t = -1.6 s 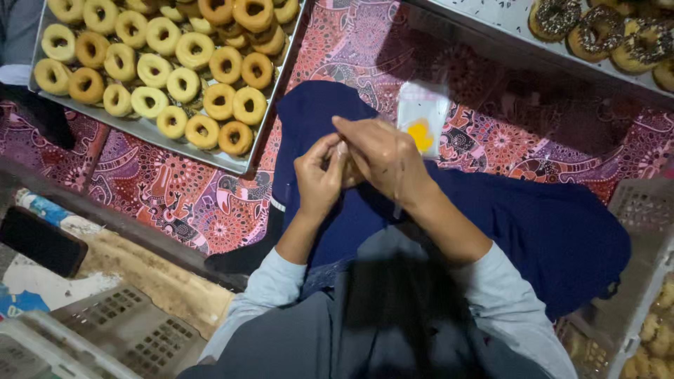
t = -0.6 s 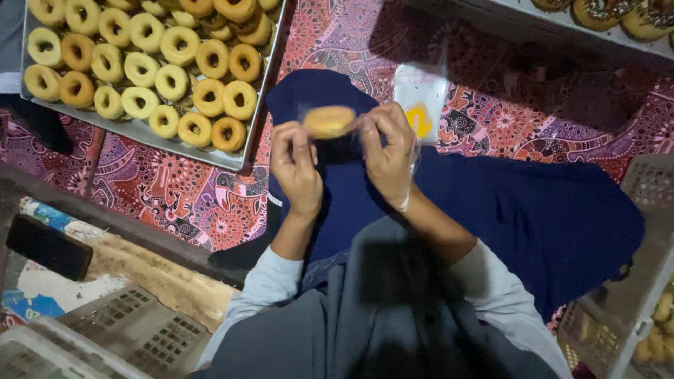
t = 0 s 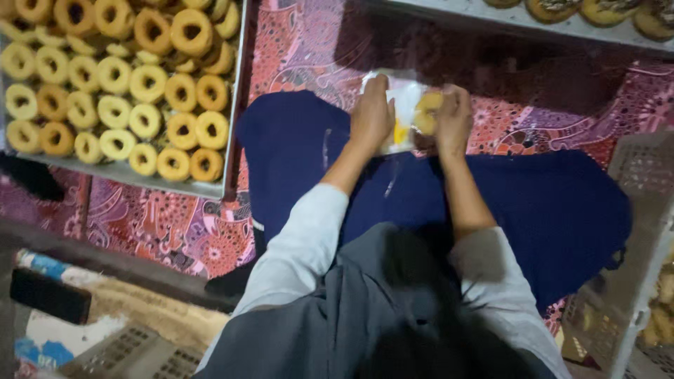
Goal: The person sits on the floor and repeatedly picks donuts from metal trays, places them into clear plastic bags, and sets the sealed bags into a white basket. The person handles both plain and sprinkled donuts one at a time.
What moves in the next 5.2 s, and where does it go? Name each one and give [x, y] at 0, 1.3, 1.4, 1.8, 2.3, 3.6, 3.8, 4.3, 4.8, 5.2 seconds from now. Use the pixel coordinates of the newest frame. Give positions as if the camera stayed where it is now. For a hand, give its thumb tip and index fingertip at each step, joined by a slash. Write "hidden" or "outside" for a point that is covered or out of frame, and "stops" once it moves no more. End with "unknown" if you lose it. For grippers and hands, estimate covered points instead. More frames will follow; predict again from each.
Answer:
donut in clear bag: [428, 114] [444, 123] stops
chocolate sprinkled donut: [503, 2] [503, 2] outside [465, 2] [386, 58] [320, 165] [315, 177] [316, 145] [323, 140] [300, 131]
clear bag with yellow logo: hidden [379, 69] [373, 53] [339, 40] [371, 44] [319, 150] [316, 165] [317, 140] [323, 133] [300, 131]
left hand: [390, 101]/[385, 84] [362, 46]/[352, 34] [336, 36]/[336, 32] [294, 41]/[319, 21] [373, 69]/[383, 36] [318, 166]/[321, 152] [263, 155]/[283, 141] [292, 147]/[292, 133] [310, 131]/[311, 130] [266, 134]/[270, 137]
right hand: [445, 94]/[442, 90] [440, 60]/[437, 56] [472, 16]/outside [455, 42]/[483, 5] [382, 90]/[409, 28] [335, 187]/[335, 146] [322, 170]/[315, 152] [337, 136]/[336, 146] [340, 114]/[336, 125] [337, 128]/[341, 134]

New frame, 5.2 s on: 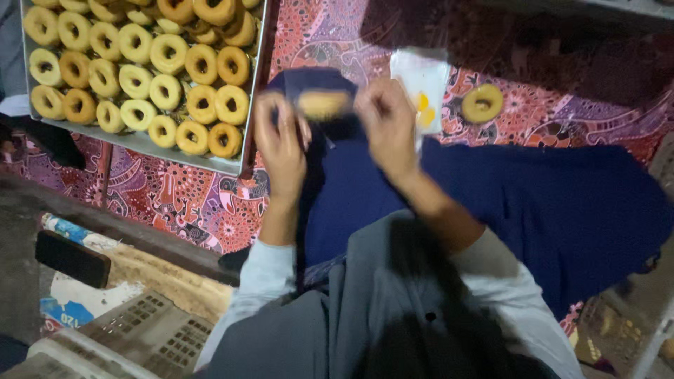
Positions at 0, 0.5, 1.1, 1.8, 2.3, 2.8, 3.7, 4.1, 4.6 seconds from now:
chocolate sprinkled donut: [324, 103] [449, 74] [481, 92] stops
clear bag with yellow logo: [324, 103] [449, 76] [480, 94] stops
chocolate sprinkled donut: outside outside outside outside outside [436, 53] [335, 158] [325, 164] [330, 147]
clear bag with yellow logo: hidden hidden [430, 70] [448, 16] [388, 21] [407, 32] [338, 146] [332, 155] [338, 131]
left hand: [288, 105]/[293, 109] [409, 77]/[406, 69] [420, 76]/[424, 56] [438, 79]/[419, 31] [382, 5]/outside [354, 8]/outside [321, 132]/[330, 129] [323, 132]/[329, 122] [334, 144]/[323, 126]
right hand: [363, 100]/[367, 108] [462, 70]/[461, 73] [442, 50]/[450, 44] [452, 80]/[465, 37] outside [414, 87]/[442, 40] [357, 137]/[362, 128] [330, 147]/[319, 132] [357, 149]/[355, 120]

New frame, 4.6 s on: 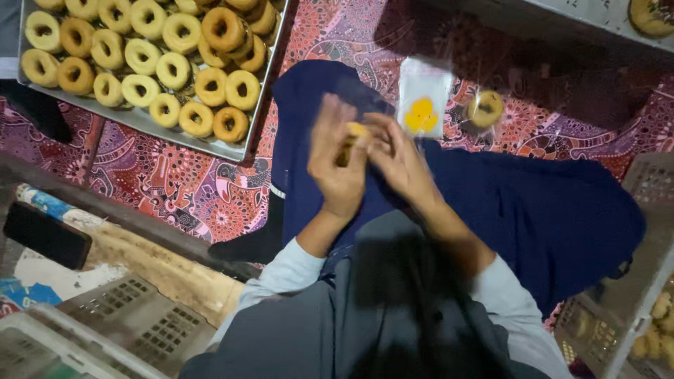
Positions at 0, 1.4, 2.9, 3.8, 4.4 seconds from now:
chocolate sprinkled donut: [353, 142] [509, 101] hidden hidden hidden
clear bag with yellow logo: [358, 128] [504, 104] hidden hidden hidden
chocolate sprinkled donut: [654, 16] [654, 16] [654, 16] [654, 16] outside
clear bag with yellow logo: hidden hidden [458, 78] [548, 23] outside
left hand: [356, 140]/[346, 122] [493, 100]/[487, 90] [471, 90]/[478, 82] [569, 33]/outside outside
right hand: [372, 149]/[371, 121] [505, 105]/[535, 96] outside [546, 96]/[558, 61] [634, 21]/outside

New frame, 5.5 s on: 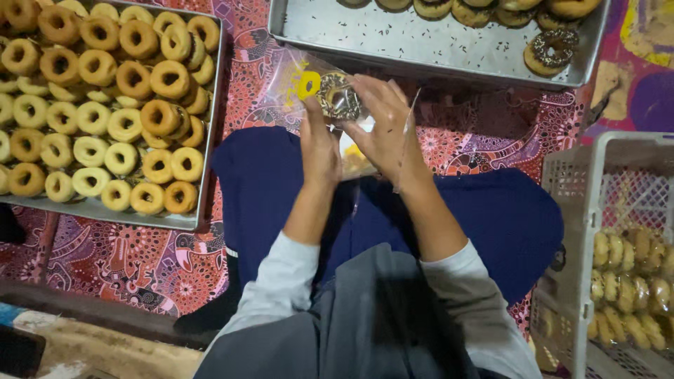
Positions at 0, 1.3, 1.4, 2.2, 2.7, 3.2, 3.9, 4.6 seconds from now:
chocolate sprinkled donut: [337, 97] [277, 208] [274, 204] [291, 195] [283, 178] [399, 145] [401, 148] [402, 152]
clear bag with yellow logo: [314, 88] [284, 195] [277, 193] [289, 183] [283, 177] [399, 143] [401, 148] [402, 153]
clear bag with yellow logo: hidden hidden hidden hidden hidden hidden [371, 109] [356, 88]
left hand: [310, 102]/[314, 79] [259, 176]/[265, 171] [262, 176]/[268, 169] [260, 175]/[264, 165] [264, 179]/[265, 188] [348, 135]/[348, 124] [359, 102]/[354, 80] [339, 69]/[338, 59]
right hand: [340, 122]/[352, 76] [307, 134]/[306, 121] [291, 170]/[286, 157] [305, 183]/[299, 166] [306, 172]/[315, 177] [411, 130]/[424, 122] [381, 114]/[381, 94] [522, 67]/[596, 34]

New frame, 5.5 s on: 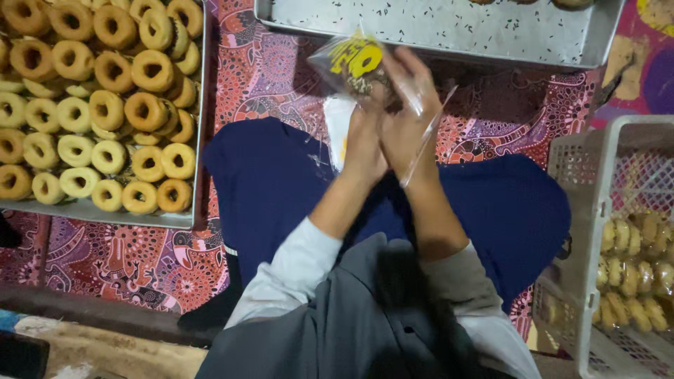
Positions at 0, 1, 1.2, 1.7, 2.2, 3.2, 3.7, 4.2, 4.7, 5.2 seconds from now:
chocolate sprinkled donut: [371, 80] [294, 196] [281, 192] [295, 191] [290, 175] [413, 139] stops
clear bag with yellow logo: [356, 65] [295, 192] [283, 177] [294, 181] [285, 172] [413, 139] stops
chocolate sprinkled donut: hidden hidden hidden hidden hidden hidden hidden hidden outside [368, 26]
clear bag with yellow logo: hidden hidden hidden hidden hidden hidden [359, 108] [387, 36] [347, 12] [332, 7]
left hand: [363, 88]/[365, 62] [283, 179]/[285, 171] [266, 174]/[267, 162] [267, 172]/[275, 171] [260, 184]/[262, 188] [336, 107]/[331, 93] [360, 108]/[349, 85] [386, 80]/[367, 45] outside outside
right hand: [366, 99]/[385, 56] [290, 167]/[280, 146] [319, 159]/[315, 137] [306, 162]/[292, 163] [311, 165]/[318, 170] [419, 123]/[443, 106] [370, 103]/[374, 95] [394, 85]/[395, 54] outside [367, 62]/[395, 6]

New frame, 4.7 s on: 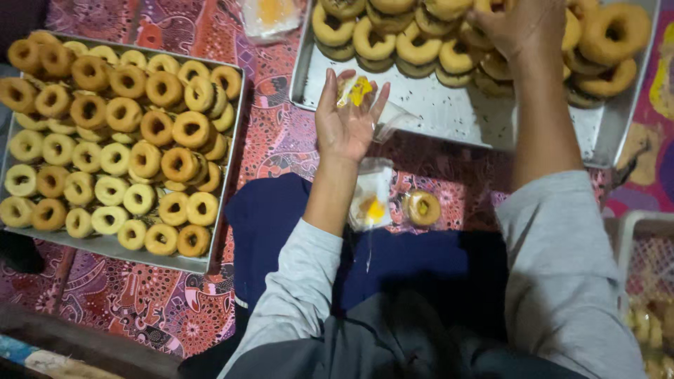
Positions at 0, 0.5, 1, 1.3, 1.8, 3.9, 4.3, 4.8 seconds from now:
chocolate sprinkled donut: [493, 15] [385, 126] [371, 134] [342, 175] [284, 264] [427, 209] [644, 258] hidden
clear bag with yellow logo: [366, 102] [353, 98] [363, 119] [337, 168] [286, 251] [427, 209] [644, 258] hidden
left hand: [329, 76]/[348, 77] [310, 92]/[341, 74] [392, 180]/[359, 155] [378, 241]/[362, 212] [271, 243]/[279, 240] [422, 205]/[421, 200] [380, 196]/[370, 184] [351, 191]/[354, 185]
right hand: [477, 20]/outside [382, 157]/[411, 113] [383, 162]/[395, 124] [362, 196]/[365, 158] [291, 262]/[289, 258] [427, 213]/[431, 199] [656, 269]/[637, 247] outside

